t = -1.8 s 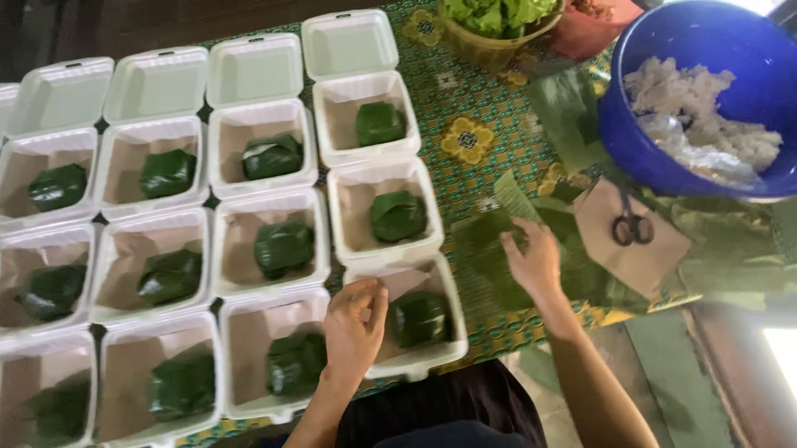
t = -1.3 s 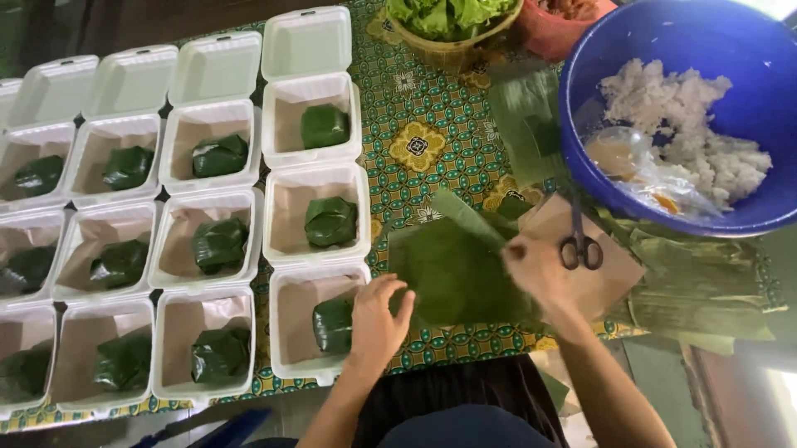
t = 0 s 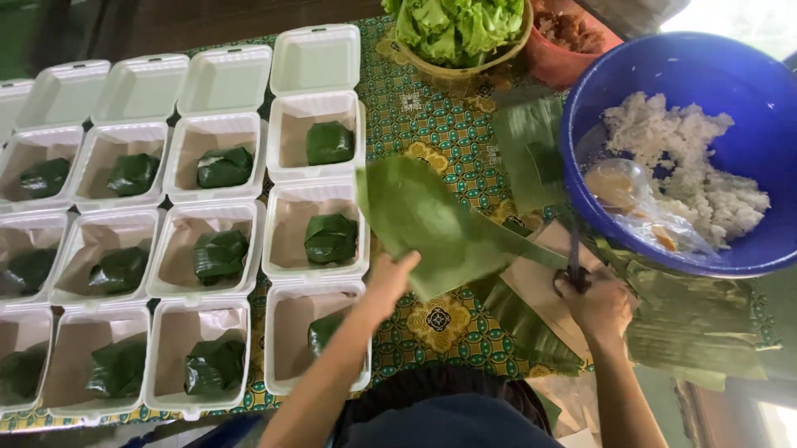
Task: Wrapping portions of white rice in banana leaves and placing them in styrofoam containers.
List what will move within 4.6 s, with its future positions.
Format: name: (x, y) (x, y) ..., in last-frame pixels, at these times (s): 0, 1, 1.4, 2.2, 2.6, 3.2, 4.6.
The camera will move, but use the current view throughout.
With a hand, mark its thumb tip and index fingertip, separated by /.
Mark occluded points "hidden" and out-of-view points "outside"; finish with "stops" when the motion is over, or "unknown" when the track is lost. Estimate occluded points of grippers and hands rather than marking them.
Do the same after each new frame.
rectangular dark green banana leaf: (430, 227) (428, 210) (428, 215) (431, 230) (436, 234) (438, 235) (439, 216)
black-handled scissors: (574, 265) (495, 298) (494, 284) (498, 272) (502, 263) (493, 241) (522, 211)
left hand: (418, 256)/(416, 259) (441, 234)/(456, 237) (443, 242)/(458, 241) (454, 260)/(468, 261) (455, 265)/(469, 267) (451, 271)/(464, 272) (501, 316)/(479, 283)
right hand: (558, 282)/(583, 280) (506, 305)/(491, 321) (491, 286)/(492, 305) (498, 270)/(496, 287) (498, 260)/(496, 275) (486, 235)/(485, 243) (519, 303)/(526, 267)

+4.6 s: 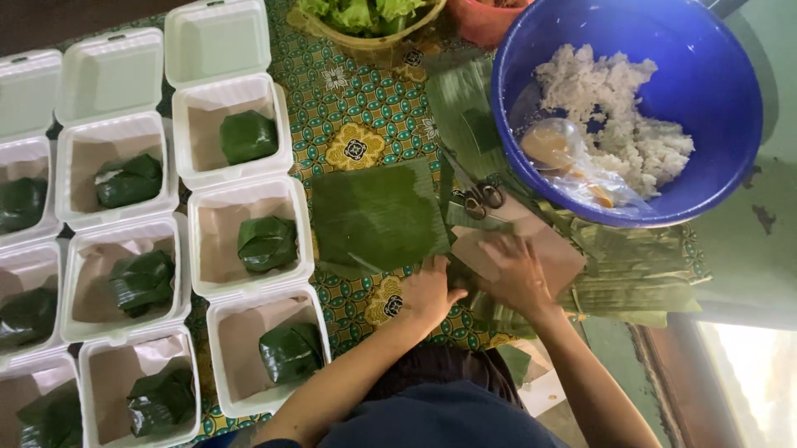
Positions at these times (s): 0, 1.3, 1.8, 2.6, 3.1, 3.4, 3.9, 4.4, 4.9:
rectangular dark green banana leaf: (377, 218) (377, 218) (366, 224) (377, 295) stops
tapered green banana leaf: (498, 307) (420, 266) (481, 239) (396, 212) (386, 215) (386, 223) (391, 228) stops
brown wrapping paper: (523, 246) (545, 238) stops
left hand: (465, 293)/(440, 263) (369, 236)/(373, 231) (405, 272)/(391, 242) (366, 260)/(363, 261) (375, 270)/(381, 279) (384, 266)/(394, 274) (392, 277)/(399, 280) (400, 286)/(412, 288) (401, 292)/(399, 285)
right hand: (479, 279)/(481, 242) (469, 253)/(459, 251) (498, 238)/(499, 217) (441, 240)/(445, 225) (442, 242)/(444, 230) (443, 250)/(442, 241) (454, 249)/(458, 229) (453, 246)/(457, 227) (456, 247)/(454, 236)

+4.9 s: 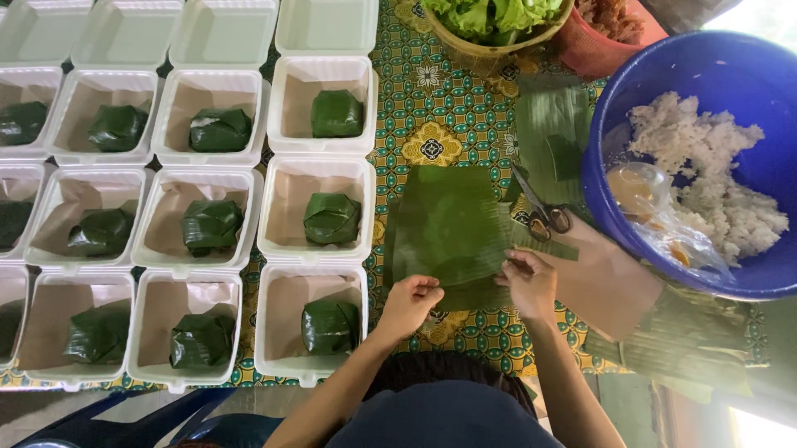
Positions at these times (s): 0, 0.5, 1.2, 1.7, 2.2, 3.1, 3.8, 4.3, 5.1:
tapered green banana leaf: (450, 229) (451, 229) (449, 220) (450, 199) (454, 192) (443, 188) (440, 197) (447, 202) (443, 196)
small torn banana leaf piece: hidden hidden hidden hidden hidden hidden (443, 163) (478, 123) (487, 136)
plastic-wrapped orange rice paddle: (676, 249) (676, 249) (676, 249) (676, 249) (676, 249) (676, 249) (676, 249) (671, 226) (662, 191)
left hand: (441, 292)/(438, 285) (445, 302)/(437, 287) (445, 306)/(430, 271) (443, 285)/(429, 250) (410, 305)/(424, 284) (472, 211)/(456, 177) (467, 211)/(450, 174) (472, 214)/(455, 177) (462, 204)/(452, 209)
right hand: (505, 262)/(505, 251) (505, 274)/(508, 253) (508, 266)/(513, 248) (507, 239)/(510, 231) (499, 258)/(501, 244) (443, 159)/(448, 122) (451, 175)/(459, 160) (480, 129)/(488, 113) (652, 178)/(665, 167)

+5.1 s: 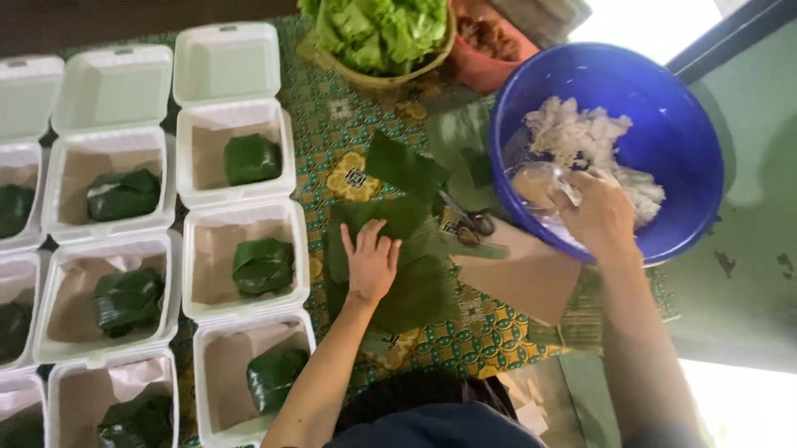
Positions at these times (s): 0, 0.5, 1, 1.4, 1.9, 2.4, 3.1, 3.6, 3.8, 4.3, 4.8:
plastic-wrapped orange rice paddle: (567, 199) (557, 218) (556, 195) (619, 128) (582, 158) (596, 158) (588, 196) (548, 221) (551, 222) (560, 243) (608, 166)
small clear plastic cup: (538, 187) (538, 187) (561, 178) (551, 140) (552, 140) (538, 143) (567, 172) (565, 175) (564, 173) (561, 171) (591, 179)
left hand: (396, 241)/(388, 247) (470, 205)/(461, 183) (535, 210)/(559, 150) (545, 174)/(536, 163) (546, 174)/(541, 168) (567, 170)/(534, 144) (578, 204)/(546, 137) (576, 207)/(540, 149) (581, 202)/(535, 150) (580, 204)/(525, 141) (612, 217)/(571, 151)
right hand: (553, 192)/(562, 180) (573, 216)/(575, 210) (614, 211)/(622, 213) (662, 126)/(666, 130) (620, 166)/(629, 166) (632, 161)/(643, 169) (626, 196)/(637, 198) (582, 222)/(577, 222) (589, 218)/(588, 223) (610, 248)/(608, 260) (661, 189)/(650, 184)

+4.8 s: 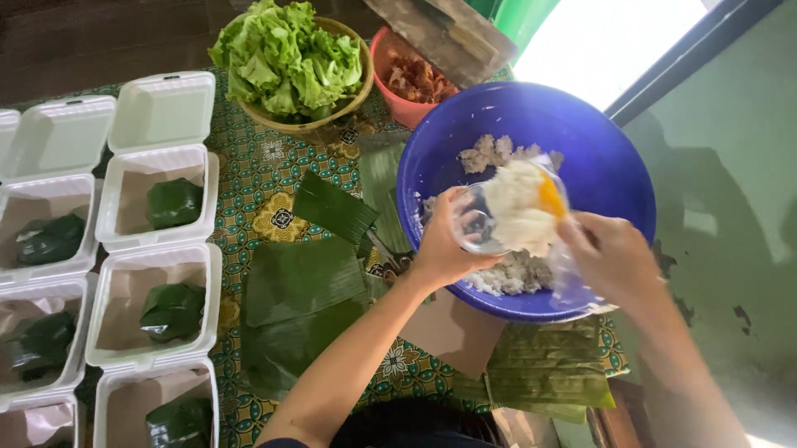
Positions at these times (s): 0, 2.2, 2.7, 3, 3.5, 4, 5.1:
plastic-wrapped orange rice paddle: (538, 199) hidden (461, 201) (449, 203) (453, 206) (511, 195) (473, 263)
small clear plastic cup: (486, 220) (482, 212) (454, 209) (449, 208) (448, 206) (435, 196) (437, 200)
left hand: (505, 262)/(471, 189) (461, 196)/(484, 198) (426, 190)/(457, 183) (419, 192)/(450, 181) (413, 192)/(448, 180) (394, 190)/(430, 171) (391, 188)/(435, 173)

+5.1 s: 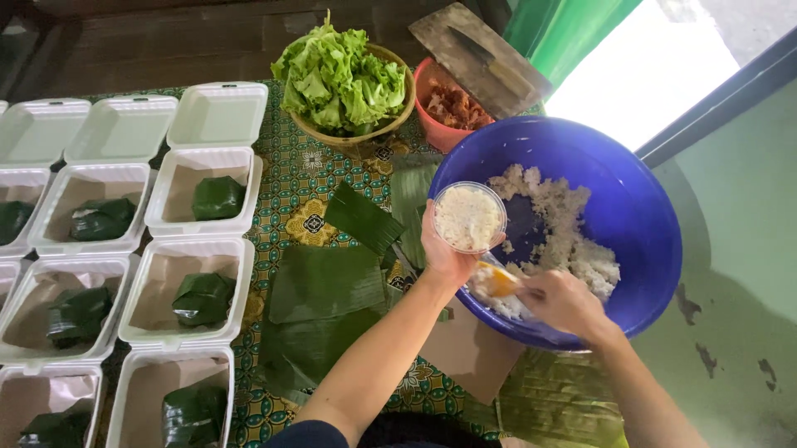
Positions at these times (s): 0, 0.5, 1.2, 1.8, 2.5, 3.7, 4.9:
plastic-wrapped orange rice paddle: (498, 283) (555, 216) (495, 235) (557, 216) (567, 195) (506, 230) (496, 239)
small clear plastic cup: (470, 218) (494, 226) (489, 236) (490, 233) (501, 248) (495, 242) (484, 231)
left hand: (427, 202)/(470, 191) (460, 202)/(494, 201) (461, 213)/(490, 212) (459, 212)/(493, 208) (474, 216)/(505, 219) (471, 220)/(498, 220) (454, 210)/(490, 209)
right hand: (522, 294)/(518, 287) (577, 262)/(584, 240) (516, 290)/(498, 252) (555, 275)/(542, 252) (597, 246)/(586, 210) (533, 280)/(518, 254) (508, 292)/(496, 258)

